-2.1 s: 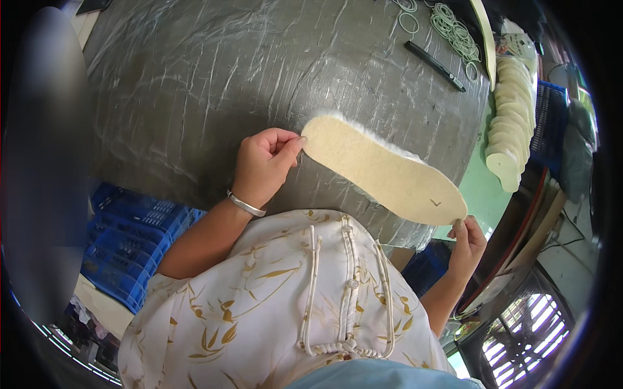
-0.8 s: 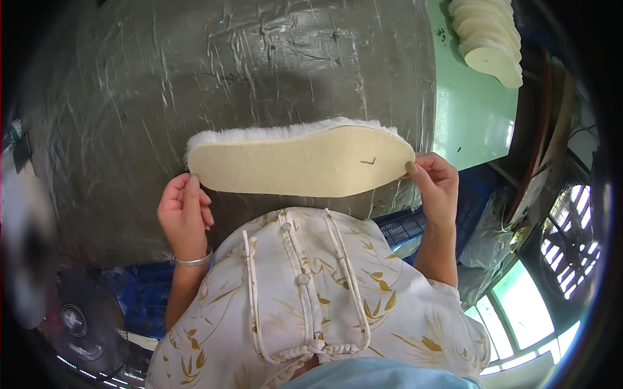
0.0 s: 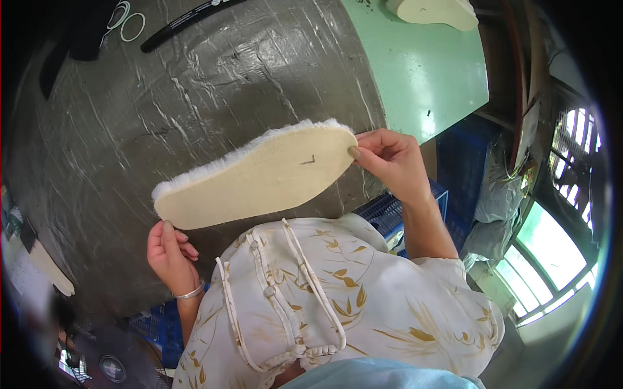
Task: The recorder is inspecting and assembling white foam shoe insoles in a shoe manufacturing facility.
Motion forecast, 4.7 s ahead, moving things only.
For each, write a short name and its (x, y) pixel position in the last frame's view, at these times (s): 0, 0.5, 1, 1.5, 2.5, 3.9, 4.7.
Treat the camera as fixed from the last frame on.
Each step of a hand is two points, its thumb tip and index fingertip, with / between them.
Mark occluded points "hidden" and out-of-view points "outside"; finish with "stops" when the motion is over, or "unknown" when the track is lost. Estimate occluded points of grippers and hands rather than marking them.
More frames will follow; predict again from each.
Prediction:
cream foam insole with white fleece layer: (257, 177) (256, 172) (248, 171) (244, 175) (272, 372) (158, 327) (200, 332)
left hand: (165, 224)/(171, 221) (163, 219)/(168, 219) (169, 214)/(153, 218) (298, 171)/(320, 146) outside/(168, 379) (107, 342)/(89, 336) (115, 345)/(112, 349)
right hand: (356, 151)/(354, 149) (352, 150)/(358, 140) (348, 137)/(354, 115) (358, 108)/(347, 92) outside (269, 291)/(247, 281) (275, 315)/(267, 307)

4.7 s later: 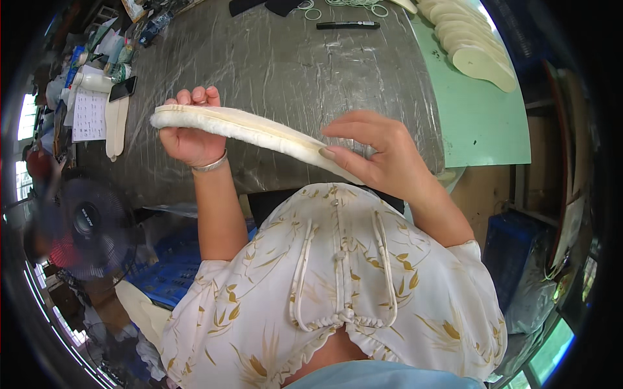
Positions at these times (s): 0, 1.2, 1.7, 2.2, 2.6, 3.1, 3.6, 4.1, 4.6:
cream foam insole with white fleece layer: (261, 134) (246, 111) (266, 95) (296, 94) (276, 92) (257, 108) (274, 115) (274, 102) (262, 95)
left hand: (165, 122)/(169, 109) (239, 112)/(237, 90) (261, 84)/(262, 66) (275, 64)/(278, 51) (250, 66)/(244, 42) (209, 64)/(227, 57) (239, 58)/(250, 66) (206, 47)/(216, 55) (231, 35)/(242, 44)
right hand: (331, 150)/(331, 135) (274, 111)/(259, 84) (288, 85)/(273, 67) (288, 53)/(287, 38) (254, 41)/(260, 26) (233, 58)/(237, 46) (272, 84)/(271, 71) (298, 184)/(296, 180) (304, 97)/(288, 89)

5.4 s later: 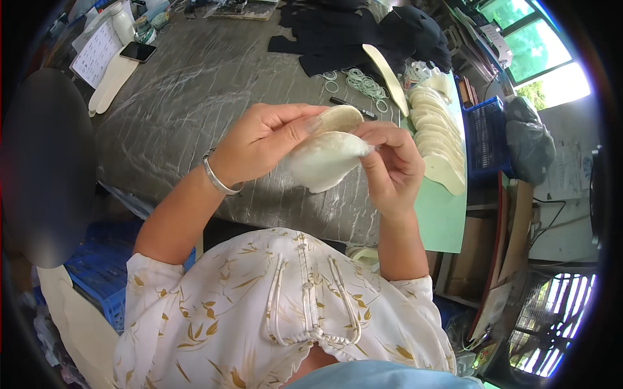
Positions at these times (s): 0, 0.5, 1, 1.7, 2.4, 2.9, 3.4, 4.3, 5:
cream foam insole with white fleece layer: (326, 156) (328, 156) (323, 154) (321, 159) (315, 159) (311, 147) (326, 160) (310, 142) (299, 149)
left hand: (314, 125)/(330, 115) (315, 156)/(334, 125) (299, 145)/(312, 125) (290, 154)/(303, 136) (303, 147)/(310, 129) (282, 142)/(292, 120) (292, 148)/(300, 130) (268, 125)/(281, 110) (273, 141)/(285, 127)
right hand: (359, 149)/(364, 142) (364, 142)/(369, 131) (356, 145)/(363, 124) (352, 147)/(360, 141) (329, 156)/(343, 149) (329, 165)/(337, 153) (324, 159)/(339, 144) (327, 161)/(340, 153) (319, 160)/(327, 145)

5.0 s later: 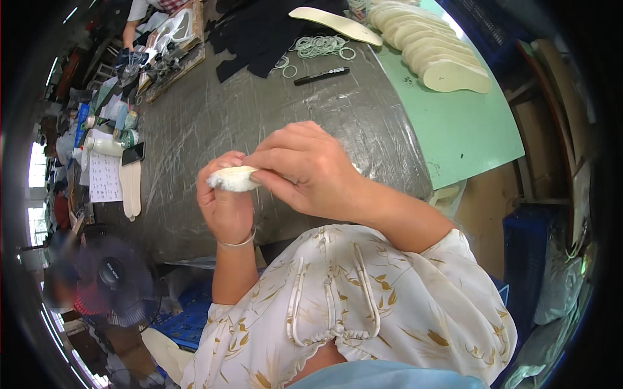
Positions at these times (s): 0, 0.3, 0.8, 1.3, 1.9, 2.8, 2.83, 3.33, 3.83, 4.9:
cream foam insole with white fleece layer: (243, 179) (246, 180) (269, 154) (289, 158) (275, 148) (300, 133) (300, 132) (302, 122) (310, 137) (307, 137)
left hand: (224, 185)/(225, 168) (241, 181)/(238, 158) (230, 167)/(230, 148) (214, 146)/(221, 130) (196, 157)/(198, 137) (227, 136)/(231, 132) (228, 137)/(230, 134) (238, 148)/(241, 143) (254, 155)/(254, 150) (256, 165)/(256, 161)
right hand: (264, 178)/(256, 163) (267, 174)/(261, 166) (304, 156)/(300, 142) (327, 130)/(320, 137) (346, 164)/(340, 151) (359, 117)/(346, 106) (359, 113)/(345, 103) (367, 93)/(353, 99) (364, 115)/(367, 103) (367, 130)/(363, 119)

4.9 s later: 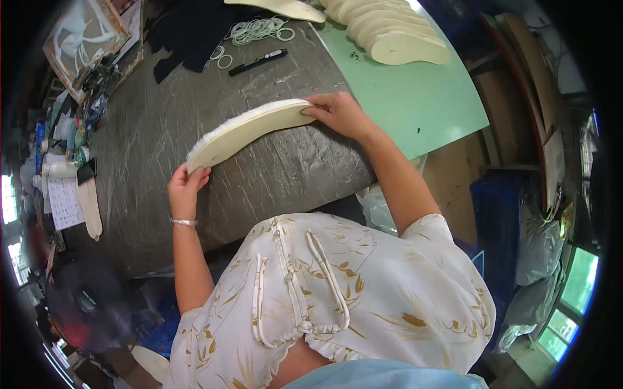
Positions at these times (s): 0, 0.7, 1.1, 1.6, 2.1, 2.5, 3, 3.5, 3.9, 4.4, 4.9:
cream foam insole with white fleece layer: (245, 127) (251, 124) (250, 128) (219, 153) (171, 186) (163, 201) (165, 179) (175, 176) (156, 185) (148, 177) (163, 169)
left hand: (198, 165)/(198, 160) (197, 162)/(192, 156) (278, 150)/(268, 118) (206, 158)/(207, 142) (145, 157)/(160, 149) (140, 176)/(149, 176) (131, 146)/(141, 148) (151, 145)/(160, 150) (87, 122)/(100, 122) (101, 112)/(111, 108) (133, 149)/(139, 130)
right hand: (309, 111)/(305, 100) (319, 127)/(308, 101) (292, 132)/(278, 99) (242, 126)/(218, 117) (188, 163)/(162, 161) (174, 178)/(155, 178) (162, 149)/(137, 147) (181, 157)/(165, 158) (210, 227)/(192, 231) (208, 182)/(181, 191) (181, 151)/(142, 140)

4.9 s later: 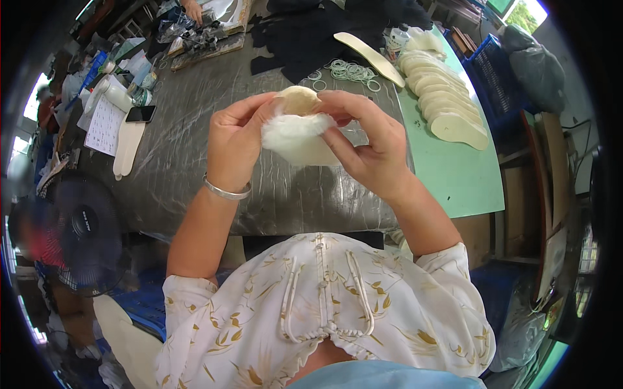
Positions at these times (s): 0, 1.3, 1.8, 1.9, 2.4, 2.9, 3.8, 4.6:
cream foam insole with white fleece layer: (299, 131) (294, 141) (298, 142) (298, 143) (293, 153) (289, 146) (300, 153) (307, 149)
left hand: (275, 104)/(281, 95) (248, 126)/(260, 109) (248, 134)/(259, 119) (250, 131)/(261, 120) (272, 129)/(276, 117) (261, 130)/(265, 114) (294, 156)/(292, 133) (307, 151)/(309, 132)
right hand: (326, 126)/(322, 100) (321, 140)/(317, 124) (323, 132)/(329, 123) (324, 132)/(329, 122) (320, 134)/(314, 102) (314, 141)/(314, 130) (327, 147)/(321, 135) (333, 147)/(337, 140)

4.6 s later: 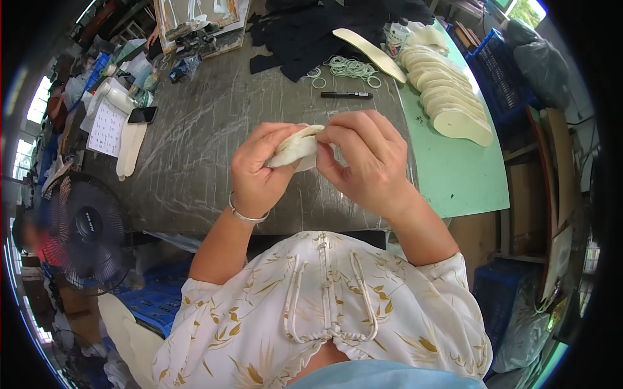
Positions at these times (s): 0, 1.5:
cream foam insole with white fleece layer: (300, 148) (298, 178)
left hand: (300, 150)/(302, 131) (308, 193)/(301, 172)
right hand: (326, 145)/(329, 138) (358, 172)/(352, 166)

